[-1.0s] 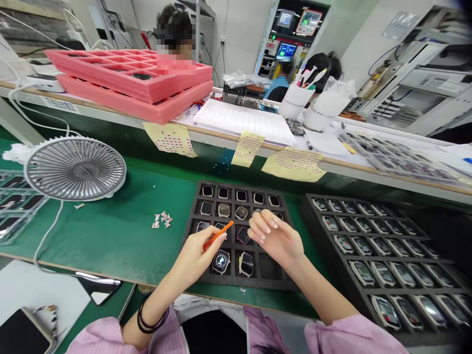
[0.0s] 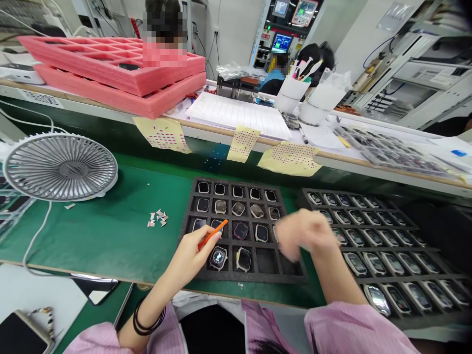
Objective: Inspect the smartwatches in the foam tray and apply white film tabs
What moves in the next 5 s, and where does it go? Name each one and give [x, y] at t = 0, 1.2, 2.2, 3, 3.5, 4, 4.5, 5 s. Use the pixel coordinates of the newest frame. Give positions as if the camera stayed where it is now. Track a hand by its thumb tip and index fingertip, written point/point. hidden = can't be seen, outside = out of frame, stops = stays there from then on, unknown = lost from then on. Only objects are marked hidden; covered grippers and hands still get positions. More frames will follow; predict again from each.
orange pry tool: [213, 232] [229, 231] [240, 228] [193, 218] [164, 216] [192, 220] [232, 227] [233, 228]
silver smartwatch: [257, 210] [252, 212] [248, 223] [256, 207] [256, 209] [256, 211] stops
silver smartwatch: [238, 208] [238, 208] [238, 208] [238, 208] [238, 208] [238, 209] [240, 225] [240, 224]
left hand: [219, 235]/[219, 243] [225, 234]/[232, 246] [236, 233]/[237, 250] [198, 220]/[193, 233] [171, 218]/[168, 224] [197, 221]/[198, 227] [228, 231]/[230, 247] [229, 232]/[231, 247]
right hand: [300, 197]/[295, 209] [251, 210]/[249, 203] [242, 210]/[245, 217] [253, 202]/[254, 204] [241, 207]/[242, 206] [233, 210]/[235, 207] [234, 208]/[231, 215] [233, 209]/[229, 216]

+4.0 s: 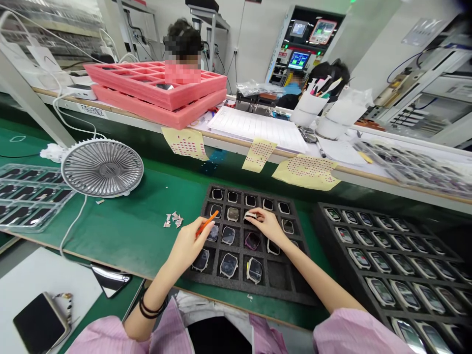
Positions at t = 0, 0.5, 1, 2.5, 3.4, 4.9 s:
orange pry tool: [207, 222] [246, 233] [247, 234] [202, 215] [226, 220] [216, 215]
silver smartwatch: [251, 216] [255, 231] [256, 230] hidden [255, 217] [255, 217]
silver smartwatch: [233, 213] [233, 213] [233, 213] [231, 214] [236, 217] [227, 222]
left hand: [212, 224]/[212, 230] [242, 237]/[243, 253] [243, 237]/[244, 254] [202, 220]/[204, 230] [225, 224]/[226, 237] [219, 219]/[214, 232]
right hand: [247, 217]/[248, 214] [249, 215]/[246, 221] [248, 215]/[244, 223] [231, 215]/[229, 208] [231, 205]/[230, 210] [224, 209]/[226, 213]

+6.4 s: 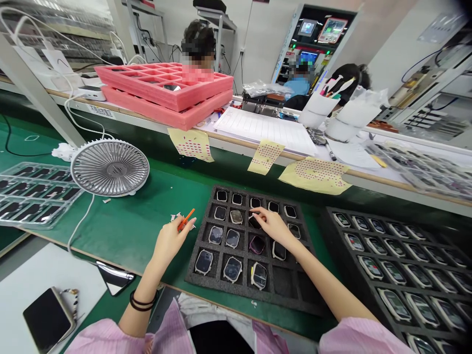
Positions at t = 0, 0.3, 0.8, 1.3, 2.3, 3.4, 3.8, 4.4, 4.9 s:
orange pry tool: [186, 219] [186, 220] [190, 220] [190, 223] [218, 219] [227, 223] [228, 226] [184, 218] [177, 220]
silver smartwatch: [220, 212] [220, 212] [220, 212] [217, 213] [228, 215] [234, 219] [232, 222] [234, 203] [216, 212]
left hand: [194, 220]/[188, 229] [193, 220]/[187, 230] [196, 221]/[187, 232] [197, 223]/[187, 234] [215, 224]/[217, 235] [226, 226]/[226, 240] [227, 228]/[226, 245] [194, 218]/[188, 233] [182, 220]/[179, 230]
right hand: [253, 214]/[250, 213] [256, 213]/[253, 216] [222, 212]/[220, 209] [219, 215]/[211, 208] [228, 203]/[222, 205] [228, 205]/[227, 211] [226, 207]/[222, 214] [230, 197]/[225, 198] [218, 212]/[214, 209]

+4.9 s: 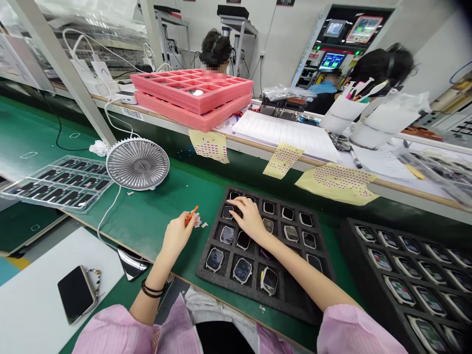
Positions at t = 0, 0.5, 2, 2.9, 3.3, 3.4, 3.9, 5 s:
orange pry tool: [191, 215] [199, 219] [237, 229] [209, 212] [201, 215] [200, 214] [192, 217] [245, 233]
silver smartwatch: [226, 235] [225, 234] [244, 227] [240, 220] [225, 231] stops
silver smartwatch: [243, 240] [243, 240] [243, 240] [243, 240] [243, 240] [243, 240] [243, 239] [249, 227]
left hand: [196, 216]/[193, 226] [204, 219]/[200, 229] [234, 231]/[232, 247] [215, 216]/[210, 227] [208, 217]/[205, 226] [207, 217]/[204, 226] [199, 218]/[196, 218] [241, 236]/[242, 249]
right hand: [231, 212]/[227, 208] [223, 237]/[218, 227] [236, 211]/[233, 209] [238, 208]/[236, 207] [221, 223]/[219, 218] [223, 226]/[220, 220] [245, 237]/[243, 233] [248, 222]/[242, 216]

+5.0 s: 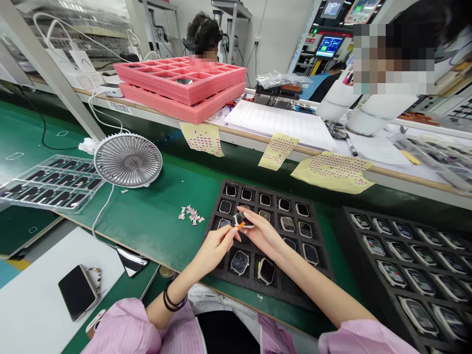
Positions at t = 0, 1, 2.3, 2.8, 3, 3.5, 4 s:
orange pry tool: [240, 226] [239, 227] [200, 212] [189, 218] [189, 218] [193, 217] [262, 242]
silver smartwatch: [244, 220] [244, 222] [259, 220] [242, 232] stops
left hand: [237, 229]/[239, 242] [235, 229]/[234, 247] [209, 217]/[205, 227] [194, 219]/[190, 228] [193, 218]/[189, 227] [198, 218]/[196, 223] [256, 247]/[260, 260]
right hand: [244, 215]/[238, 210] [242, 212]/[242, 214] [256, 215]/[255, 216] [244, 228]/[243, 228] [253, 232]/[250, 226] [263, 242]/[265, 235] [272, 230]/[266, 232]

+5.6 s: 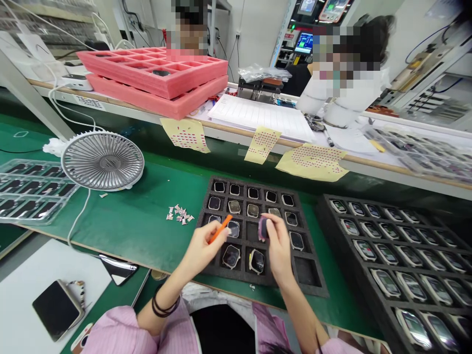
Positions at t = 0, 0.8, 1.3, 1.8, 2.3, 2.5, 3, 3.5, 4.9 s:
orange pry tool: [221, 229] [180, 212] [236, 238] [254, 239] [254, 242] [255, 242] [244, 240] [192, 214] [265, 240]
silver smartwatch: hidden [275, 235] [270, 231] [264, 233] [260, 241] [263, 243] [258, 244] [279, 228] hidden
silver smartwatch: [296, 240] [296, 240] [296, 240] [296, 240] [296, 240] [296, 240] [296, 240] hidden [276, 237]
left hand: [228, 229]/[221, 242] [185, 214]/[182, 221] [237, 237]/[239, 243] [250, 242]/[251, 254] [250, 242]/[251, 257] [254, 245]/[252, 261] [256, 239]/[251, 251] [202, 217]/[195, 228] [264, 244]/[262, 257]

